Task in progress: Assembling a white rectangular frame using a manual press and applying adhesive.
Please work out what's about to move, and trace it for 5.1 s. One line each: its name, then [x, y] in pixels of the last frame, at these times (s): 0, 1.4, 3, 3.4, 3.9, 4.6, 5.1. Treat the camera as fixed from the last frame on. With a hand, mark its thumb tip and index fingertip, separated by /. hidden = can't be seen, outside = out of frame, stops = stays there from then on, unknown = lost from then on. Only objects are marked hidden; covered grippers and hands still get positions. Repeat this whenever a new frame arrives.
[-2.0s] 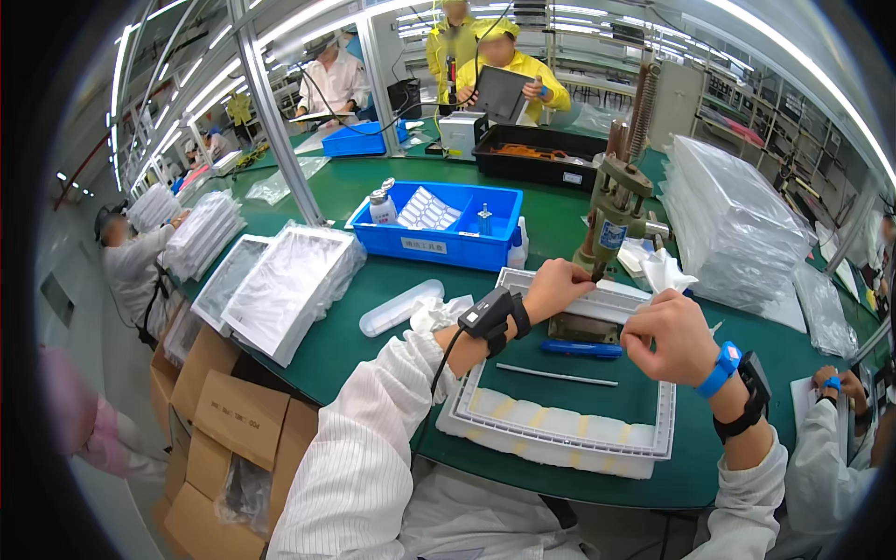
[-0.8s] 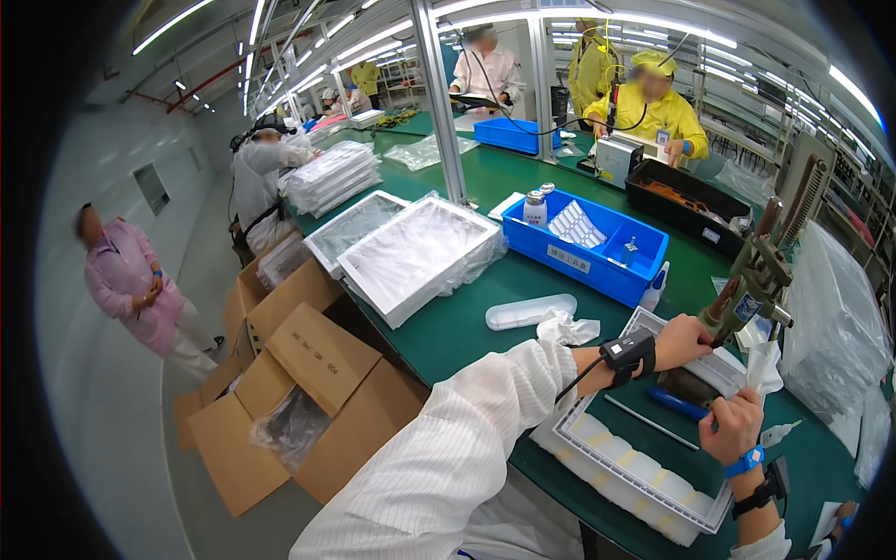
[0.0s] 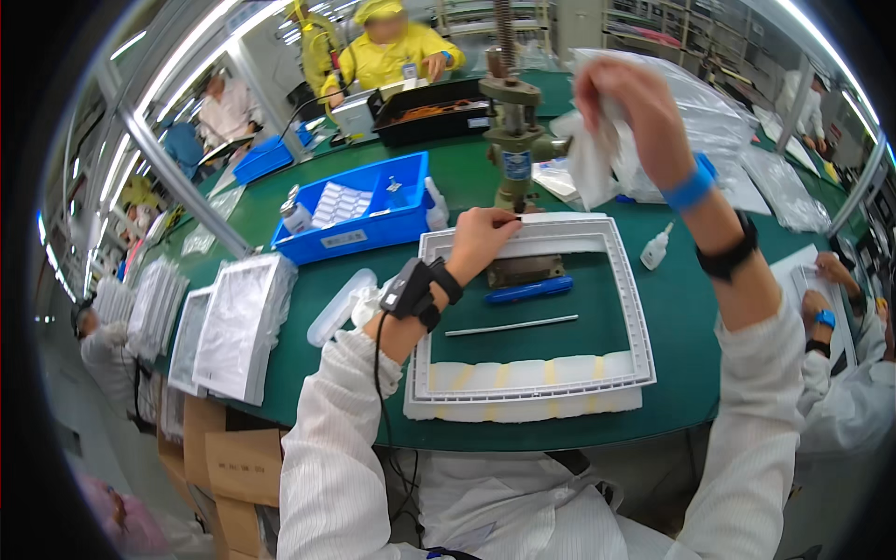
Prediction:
white rectangular plastic frame: [529, 308] [526, 368] [534, 332] [536, 327] stops
cloth-wrapped press lever: [591, 140] [552, 81] [559, 76] [565, 74] [571, 103] [584, 194] [584, 200]
left hand: [521, 224]/[514, 218] [418, 362]/[420, 358] [523, 226]/[518, 221] [529, 231]/[526, 224] [527, 229]/[522, 218] stops
right hand: [598, 80]/[585, 99] [614, 269]/[627, 274] [546, 49]/[558, 44] [535, 30]/[541, 36] [598, 45]/[587, 44] [630, 208]/[621, 201] [621, 232]/[615, 230]

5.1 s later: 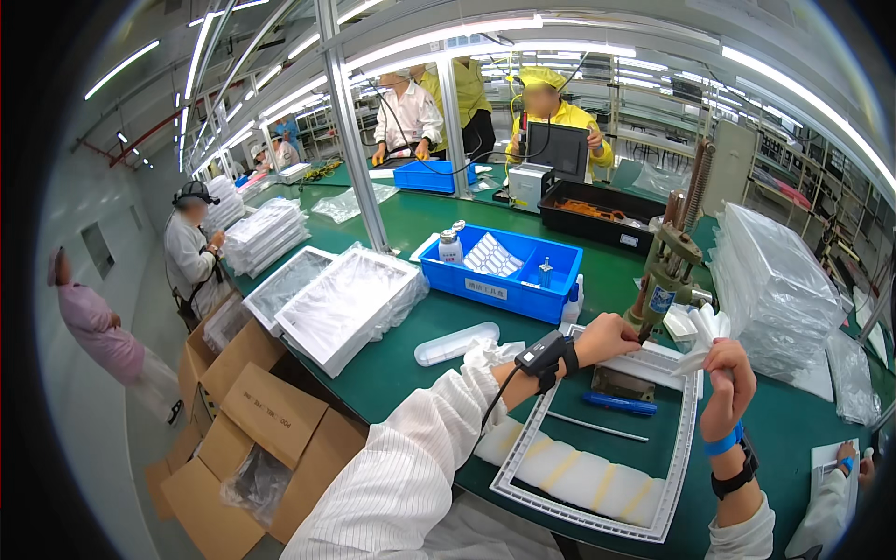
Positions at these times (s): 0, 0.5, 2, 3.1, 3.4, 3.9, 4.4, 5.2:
cloth-wrapped press lever: [704, 342] [699, 345] [682, 355] [731, 318] [711, 227] stops
left hand: [637, 347]/[634, 337] [638, 347]/[636, 337] [634, 348]/[631, 338] [632, 343]/[627, 334] [632, 347]/[629, 339] [638, 346]/[635, 337] [595, 351]/[592, 340] [500, 418]/[503, 418]
right hand: [717, 376]/[713, 372] [701, 399]/[697, 397] [656, 402]/[656, 405] [740, 281]/[723, 283] [717, 174]/[701, 186] [713, 384]/[720, 388] [685, 460]/[691, 471] [666, 372]/[674, 370]

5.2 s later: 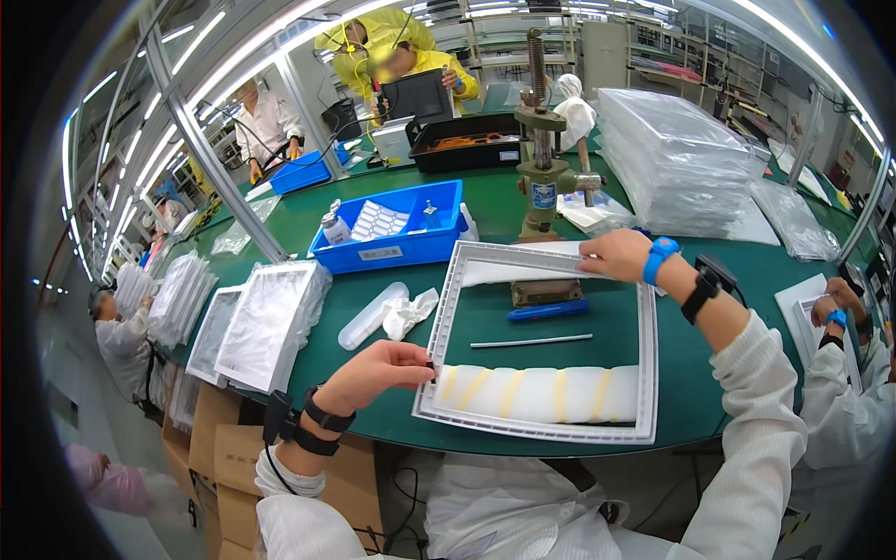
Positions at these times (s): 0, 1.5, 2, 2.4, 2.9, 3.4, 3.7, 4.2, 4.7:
cloth-wrapped press lever: [574, 113] [573, 113] [578, 115] [590, 136] [601, 159] [601, 184] [607, 222] [607, 230] [609, 231]
left hand: [430, 371]/[436, 370] [514, 271]/[510, 267] [533, 251]/[528, 246] [541, 248]/[536, 243] stops
right hand: [582, 266]/[591, 262] [559, 77]/[566, 80] [573, 52]/[568, 58] [603, 68]/[593, 68] [616, 98]/[607, 91] [625, 150]/[617, 134] [630, 219]/[627, 205] [631, 230]/[617, 227] [633, 232]/[621, 229]

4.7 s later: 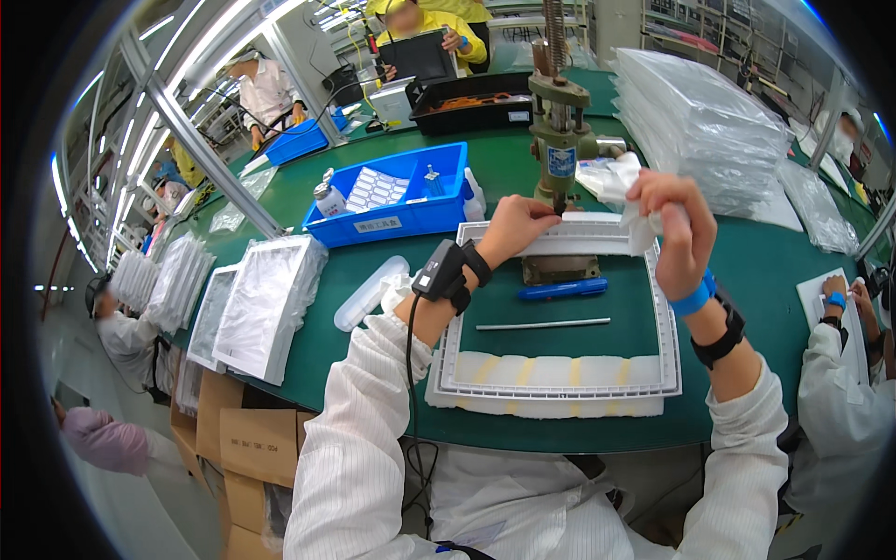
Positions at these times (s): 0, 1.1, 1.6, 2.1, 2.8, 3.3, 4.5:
cloth-wrapped press lever: [641, 210] [626, 208] [620, 229] [609, 229] [618, 226] [619, 223] [591, 70]
right hand: [666, 211]/[652, 206] [630, 275]/[615, 274] [601, 287]/[607, 289] [594, 289]/[598, 287] [598, 288]/[602, 287] [600, 287]/[605, 286] [651, 223]/[662, 216]

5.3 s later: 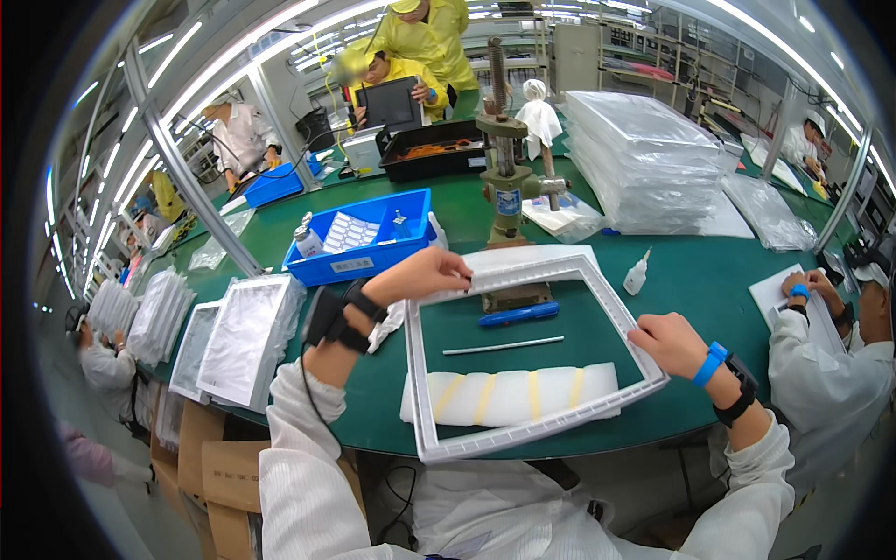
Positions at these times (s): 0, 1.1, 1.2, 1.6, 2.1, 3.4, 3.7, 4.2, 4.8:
cloth-wrapped press lever: [539, 119] [539, 119] [539, 119] [539, 119] [546, 118] [560, 154] [566, 195] [569, 202] [564, 194]
left hand: [464, 287]/[467, 281] [432, 372]/[436, 370] [435, 345]/[436, 339] [496, 251]/[491, 246] [514, 254]/[508, 248] stops
right hand: [632, 330]/[645, 339] [541, 260]/[549, 255] [542, 262]/[549, 254] [593, 165]/[591, 165] [536, 72]/[550, 66] [573, 115]/[573, 110] [578, 170]/[582, 162] [580, 180]/[583, 173] [577, 166]/[578, 159]

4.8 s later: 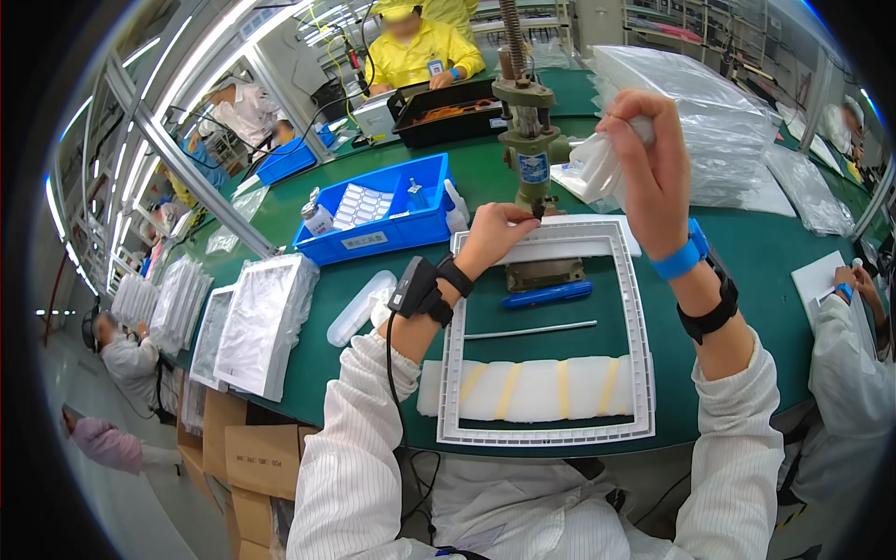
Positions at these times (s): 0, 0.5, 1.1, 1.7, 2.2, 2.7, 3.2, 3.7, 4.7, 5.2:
cloth-wrapped press lever: [599, 158] [597, 193] [616, 163] [620, 171] [618, 178] [614, 207] [611, 215] [611, 215] [616, 229] [614, 226]
right hand: [615, 125]/[616, 116] [626, 208]/[629, 200] [641, 137]/[636, 131] [640, 139]/[636, 131] [633, 165]/[633, 154] [637, 243]/[637, 237] [623, 266]/[618, 257] [622, 254]/[590, 244] [595, 293]/[596, 297] [598, 291]/[597, 297]

